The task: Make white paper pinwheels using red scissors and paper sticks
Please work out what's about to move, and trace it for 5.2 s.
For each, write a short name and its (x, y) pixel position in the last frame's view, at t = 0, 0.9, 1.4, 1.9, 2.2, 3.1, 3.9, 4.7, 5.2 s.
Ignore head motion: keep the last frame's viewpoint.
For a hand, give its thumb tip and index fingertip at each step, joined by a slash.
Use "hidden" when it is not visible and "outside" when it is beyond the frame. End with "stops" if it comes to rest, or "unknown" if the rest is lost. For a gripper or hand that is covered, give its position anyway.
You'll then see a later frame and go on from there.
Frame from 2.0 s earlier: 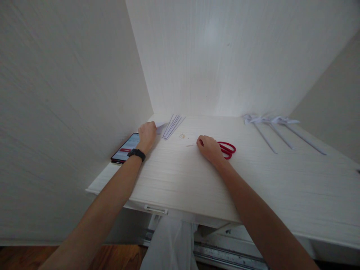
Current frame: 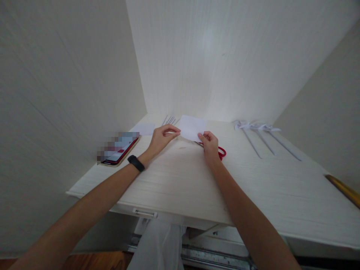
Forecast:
white square paper sheet: (192, 128) (190, 130) (189, 131) (189, 130) (189, 130) (189, 130) (190, 130) (188, 132) (187, 135)
right hand: (198, 134)/(201, 135) (198, 134)/(202, 136) (196, 134)/(200, 137) (196, 134)/(200, 139) (196, 134)/(200, 139) (196, 134)/(200, 139) (196, 135)/(199, 138) (198, 133)/(193, 125) (189, 138)/(185, 128)

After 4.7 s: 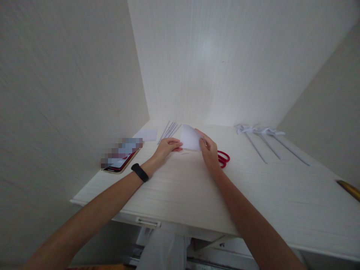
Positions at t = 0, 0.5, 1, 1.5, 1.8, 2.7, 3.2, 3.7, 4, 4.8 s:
left hand: (183, 144)/(181, 142) (184, 146)/(183, 143) (185, 147)/(183, 145) (187, 149)/(186, 146) (186, 147)/(186, 144) (187, 148)/(188, 145) (188, 149)/(188, 145) (183, 148)/(182, 143) (181, 146)/(181, 141) (183, 149)/(177, 140)
right hand: (200, 139)/(195, 131) (191, 144)/(187, 134) (191, 144)/(187, 135) (190, 145)/(190, 136) (189, 146)/(190, 137) (190, 145)/(191, 137) (190, 145)/(190, 137) (190, 144)/(192, 135) (188, 145)/(191, 136) (188, 146)/(188, 145)

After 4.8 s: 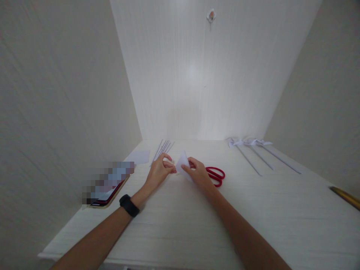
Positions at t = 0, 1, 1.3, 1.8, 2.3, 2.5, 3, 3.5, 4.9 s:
right hand: (182, 166)/(182, 165) (185, 163)/(185, 164) (185, 163)/(186, 165) (186, 162)/(186, 166) (187, 162)/(187, 165) stops

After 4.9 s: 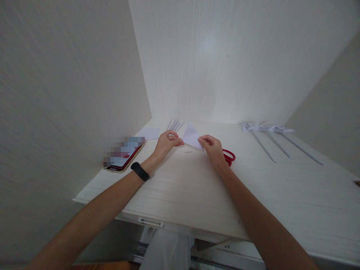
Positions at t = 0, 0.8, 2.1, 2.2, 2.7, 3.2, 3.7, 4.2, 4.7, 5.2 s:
white square paper sheet: (192, 137) (192, 137) (187, 132) (187, 131) (186, 132) (187, 132) (188, 132) (195, 146) (195, 148) (196, 149)
left hand: (184, 141)/(178, 137) (185, 141)/(178, 138) (181, 136)/(174, 134) (181, 136)/(174, 134) (181, 136)/(174, 133) (181, 136)/(174, 134) (181, 137)/(175, 134) (187, 148)/(182, 143) stops

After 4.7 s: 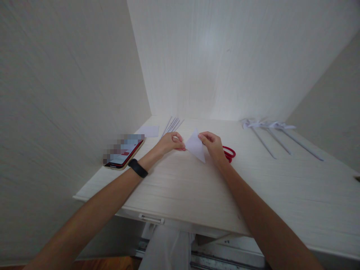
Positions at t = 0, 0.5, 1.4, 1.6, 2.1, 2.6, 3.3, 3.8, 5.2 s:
white square paper sheet: (195, 146) (196, 146) (196, 146) (195, 147) (194, 139) (191, 136) (190, 137) (189, 133) (188, 130)
left hand: (187, 147)/(182, 142) (186, 146)/(183, 142) (188, 147)/(183, 142) (187, 146)/(183, 142) (187, 141)/(183, 137) (185, 137)/(184, 135) (182, 134)/(183, 133) (183, 135)/(181, 130) (182, 131)/(179, 130)
right hand: (198, 135)/(198, 138) (200, 135)/(199, 138) (201, 135)/(201, 140) (201, 135)/(201, 139) (201, 131)/(200, 135) (198, 132)/(197, 135) (194, 138)/(194, 141) (194, 140)/(195, 138) (191, 143)/(194, 145)

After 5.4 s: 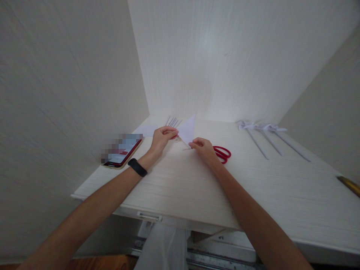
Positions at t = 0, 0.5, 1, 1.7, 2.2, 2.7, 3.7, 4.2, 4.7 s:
white square paper sheet: (187, 130) (186, 131) (184, 129) (184, 128) (191, 142) (191, 148) stops
left hand: (180, 132)/(177, 131) (180, 132)/(176, 132) (177, 131)/(175, 131) (177, 130)/(174, 130) (184, 140)/(182, 139) (186, 142)/(183, 142) (186, 142)/(184, 140) (186, 143)/(185, 144) (184, 143)/(184, 145)
right hand: (189, 143)/(192, 146) (190, 143)/(193, 147) (189, 144)/(191, 145) (191, 142)/(192, 146) (195, 136)/(196, 139) (198, 135)/(202, 139) (194, 137)/(194, 139) (196, 138)/(196, 140) (194, 138)/(197, 143)

